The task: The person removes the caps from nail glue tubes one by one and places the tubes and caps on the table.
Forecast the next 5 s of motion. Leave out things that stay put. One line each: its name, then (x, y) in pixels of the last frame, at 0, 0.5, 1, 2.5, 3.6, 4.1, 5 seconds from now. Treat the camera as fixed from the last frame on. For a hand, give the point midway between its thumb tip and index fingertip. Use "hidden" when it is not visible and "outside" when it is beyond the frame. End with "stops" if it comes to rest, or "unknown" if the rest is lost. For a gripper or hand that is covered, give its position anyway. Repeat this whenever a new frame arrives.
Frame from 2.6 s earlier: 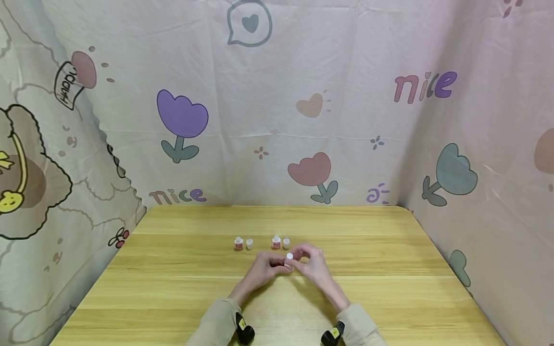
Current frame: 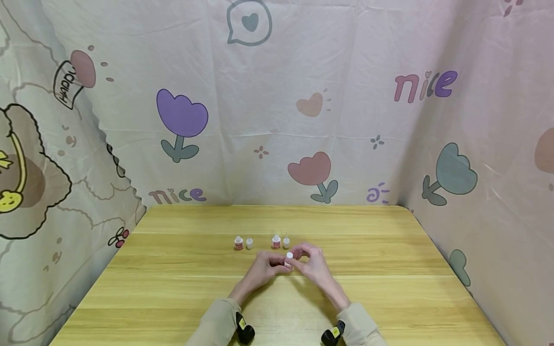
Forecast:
white nail glue cap with brush: (289, 256) (290, 254) (292, 251) (298, 246) (309, 239) stops
right hand: (283, 261) (284, 259) (285, 255) (292, 248) (307, 240) (309, 240) (307, 246)

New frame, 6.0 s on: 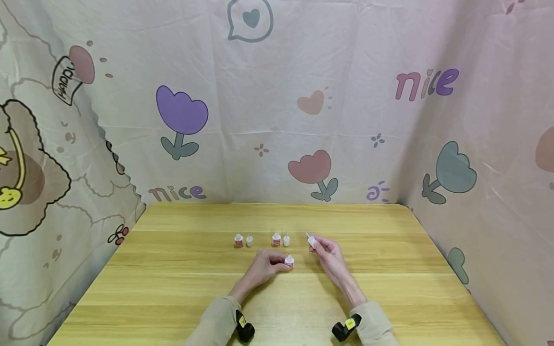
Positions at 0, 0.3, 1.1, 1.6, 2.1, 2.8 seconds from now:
small nail glue bottle with pink label: (289, 261) (289, 261) (298, 260) (302, 254) (307, 247) (311, 243)
white nail glue cap with brush: (312, 241) (312, 241) (320, 244) stops
left hand: (287, 267) (287, 268) (297, 265) (301, 259) (305, 250) (308, 245)
right hand: (306, 242) (307, 243) (315, 246) stops

